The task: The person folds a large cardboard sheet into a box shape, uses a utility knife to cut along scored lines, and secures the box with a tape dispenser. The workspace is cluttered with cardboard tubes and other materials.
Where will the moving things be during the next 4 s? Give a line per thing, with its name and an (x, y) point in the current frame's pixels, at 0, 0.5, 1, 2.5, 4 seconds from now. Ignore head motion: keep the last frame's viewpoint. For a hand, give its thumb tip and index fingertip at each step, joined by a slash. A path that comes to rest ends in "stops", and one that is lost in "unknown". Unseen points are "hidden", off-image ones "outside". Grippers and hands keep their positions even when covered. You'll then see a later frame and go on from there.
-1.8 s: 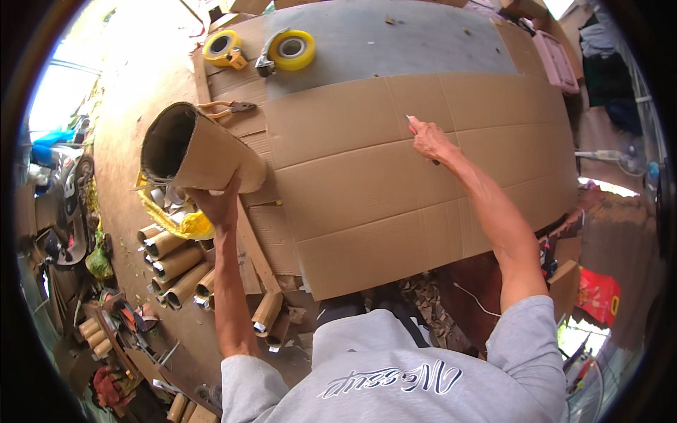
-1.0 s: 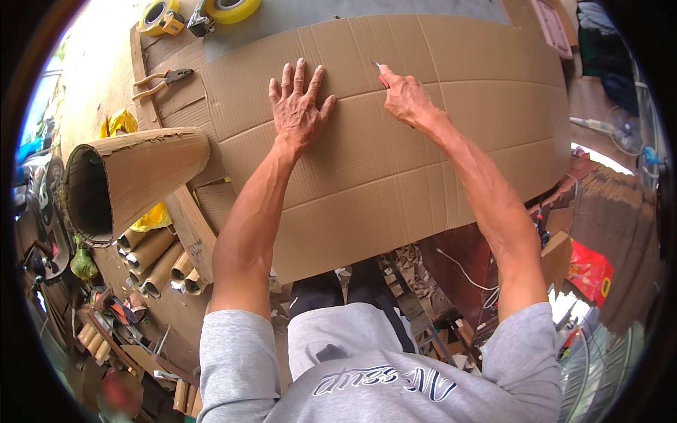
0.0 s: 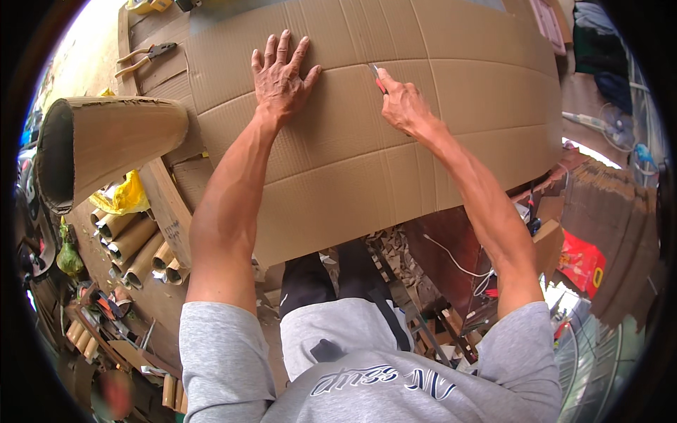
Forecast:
small red utility knife: (380, 81) (379, 86) (381, 88) (382, 91) (383, 107)
right hand: (391, 93)/(382, 71) (390, 105)/(382, 83) (392, 104)/(385, 79) (392, 105)/(385, 81) (389, 122)/(386, 92)

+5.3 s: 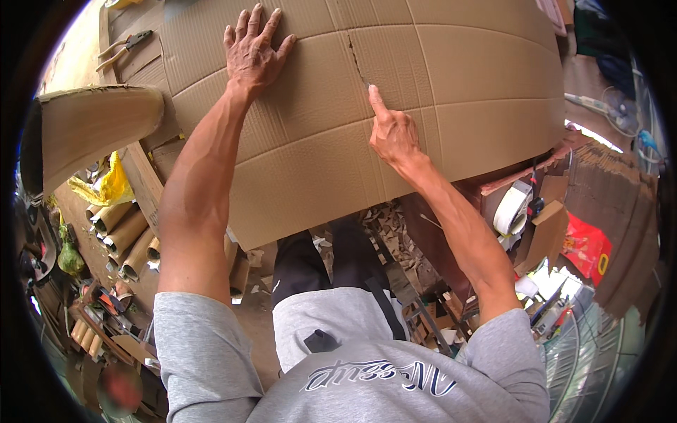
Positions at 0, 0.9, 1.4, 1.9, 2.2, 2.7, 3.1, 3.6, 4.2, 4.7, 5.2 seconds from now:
small red utility knife: (371, 95) (377, 121) (378, 114) (383, 126) (383, 134) (388, 153) (392, 169) (393, 181) (393, 185) (393, 181) (416, 287)
right hand: (382, 123)/(379, 86) (385, 151)/(383, 114) (390, 140)/(384, 106) (395, 146)/(385, 113) (393, 152)/(386, 124) (397, 170)/(391, 143) (399, 187)/(394, 159) (402, 201)/(397, 175) (400, 207)/(397, 179) (401, 208)/(397, 180) (416, 299)/(416, 298)

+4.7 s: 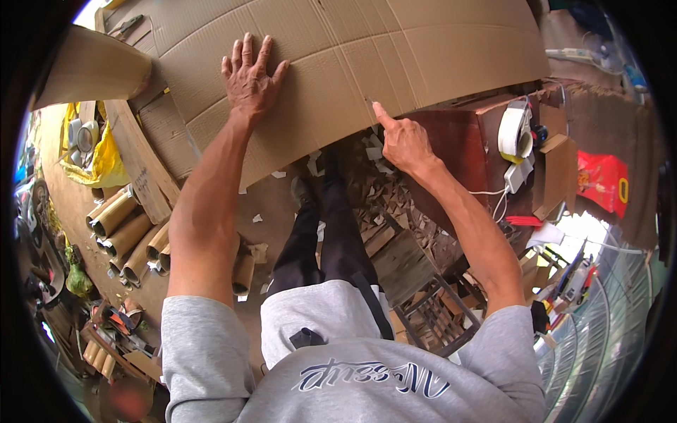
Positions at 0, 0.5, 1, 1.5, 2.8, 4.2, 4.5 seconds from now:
large cardboard sheet: (344, 40) (344, 40) (344, 40) (344, 40) (362, 25) (354, 12) (352, 10)
small red utility knife: (377, 110) (430, 243) (513, 195) hidden hidden hidden hidden
large red and black utility knife: hidden (531, 121) (531, 121) (531, 121) outside outside outside
left hand: (285, 64)/(269, 38) (274, 66)/(261, 41) (266, 69)/(254, 43) (257, 89)/(249, 49) outside outside outside
right hand: (392, 138)/(382, 109) (432, 257)/(432, 257) (508, 202)/(510, 204) (527, 150)/(531, 147) outside outside outside

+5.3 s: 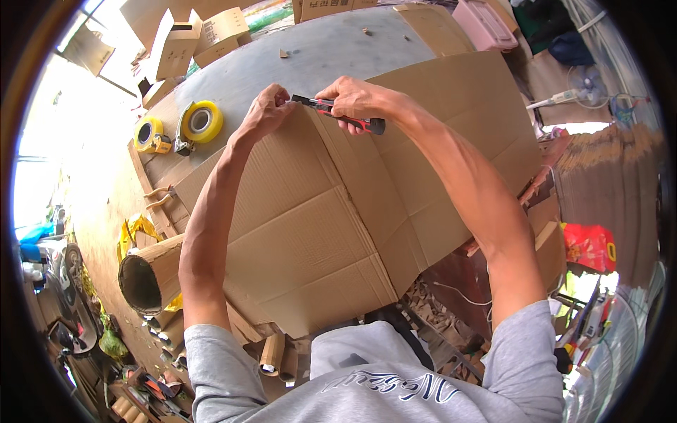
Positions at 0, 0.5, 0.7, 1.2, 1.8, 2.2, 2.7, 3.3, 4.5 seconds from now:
large cardboard sheet: (368, 180) (368, 192) (366, 197) (364, 201) (367, 193) (363, 194) (358, 198) (356, 205) (381, 186)
large red and black utility knife: (338, 111) (363, 171) (360, 176) (353, 182) (363, 208) (395, 268) (393, 279) (392, 291) (471, 311)
left hand: (292, 103)/(284, 99) (311, 102)/(297, 109) (308, 103)/(299, 106) (305, 101)/(298, 105) (302, 101)/(296, 104) (301, 99)/(295, 101) (296, 98)/(289, 102) (295, 98)/(288, 102) (295, 138)/(289, 110)
right hand: (345, 115)/(324, 117) (384, 170)/(373, 176) (381, 179)/(371, 182) (374, 186)/(366, 190) (385, 219)/(375, 214) (410, 275)/(400, 269) (410, 294)/(401, 284) (407, 304)/(399, 292) (465, 315)/(468, 313)

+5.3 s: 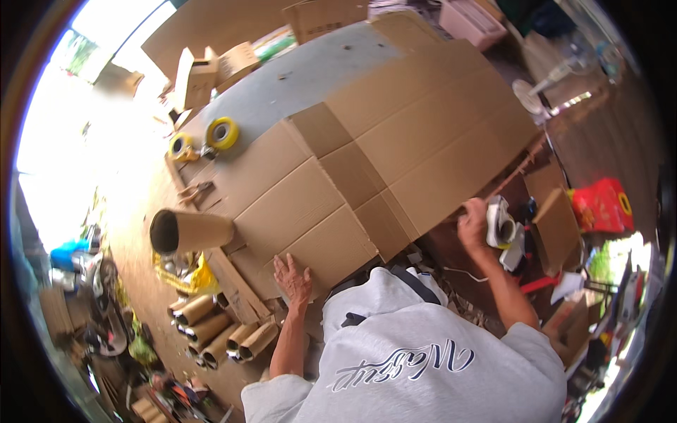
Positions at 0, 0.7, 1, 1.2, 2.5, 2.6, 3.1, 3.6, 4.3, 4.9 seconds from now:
large cardboard sheet: (418, 143) (418, 122) (413, 120) (397, 120) stops
cut cardboard piece: (296, 217) (289, 213) (278, 206) (278, 206) (278, 206) (278, 206) (278, 206) (269, 194) (286, 252) (308, 244)
large cardboard tube: (190, 231) (190, 231) (173, 239) (185, 224) (253, 228) (252, 227) (202, 238) (194, 251) (186, 281) (186, 281)
left hand: (307, 271)/(287, 255) (302, 277)/(267, 275) (217, 245)/(181, 242) (232, 235)/(196, 223) (271, 236)/(253, 237) (271, 236)/(252, 238) (260, 227)/(248, 232) (262, 226)/(248, 234) (304, 296)/(283, 304) (321, 297)/(326, 299)
right hand: (465, 221)/(467, 205) (379, 214)/(383, 186) (376, 216)/(380, 190) (347, 215)/(350, 190) (338, 193)/(338, 183) (340, 191)/(341, 181) (284, 150)/(271, 129) (269, 154)/(258, 139) (292, 212)/(272, 196) (292, 210)/(274, 193)

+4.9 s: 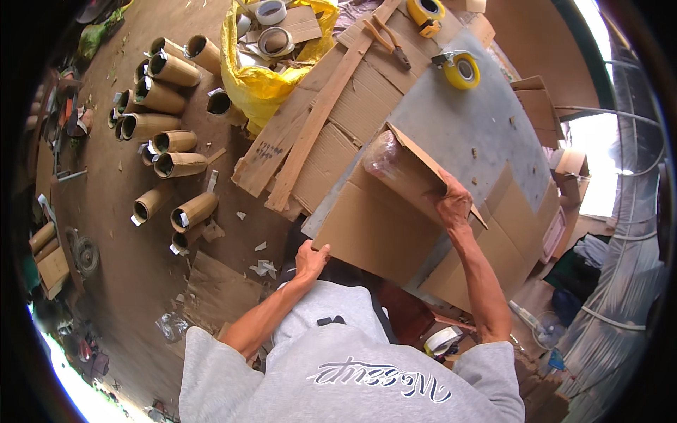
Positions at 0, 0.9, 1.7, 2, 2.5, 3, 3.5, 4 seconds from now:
cut cardboard piece: (386, 215) (427, 192) (429, 192) (430, 192) (428, 191) (428, 187) (424, 191) (403, 214)
left hand: (324, 245)/(322, 248) (416, 185)/(433, 163) (416, 200)/(432, 167) (416, 200)/(432, 168) (416, 195)/(428, 170) (415, 194)/(421, 179) (384, 170)/(396, 149) (374, 159)/(377, 146)
right hand: (427, 195)/(441, 171) (456, 200)/(472, 187) (467, 227)/(469, 232) (468, 228)/(469, 235) (468, 227)/(469, 235) (461, 225)/(478, 219) (430, 203)/(430, 195) (403, 226)/(405, 223)

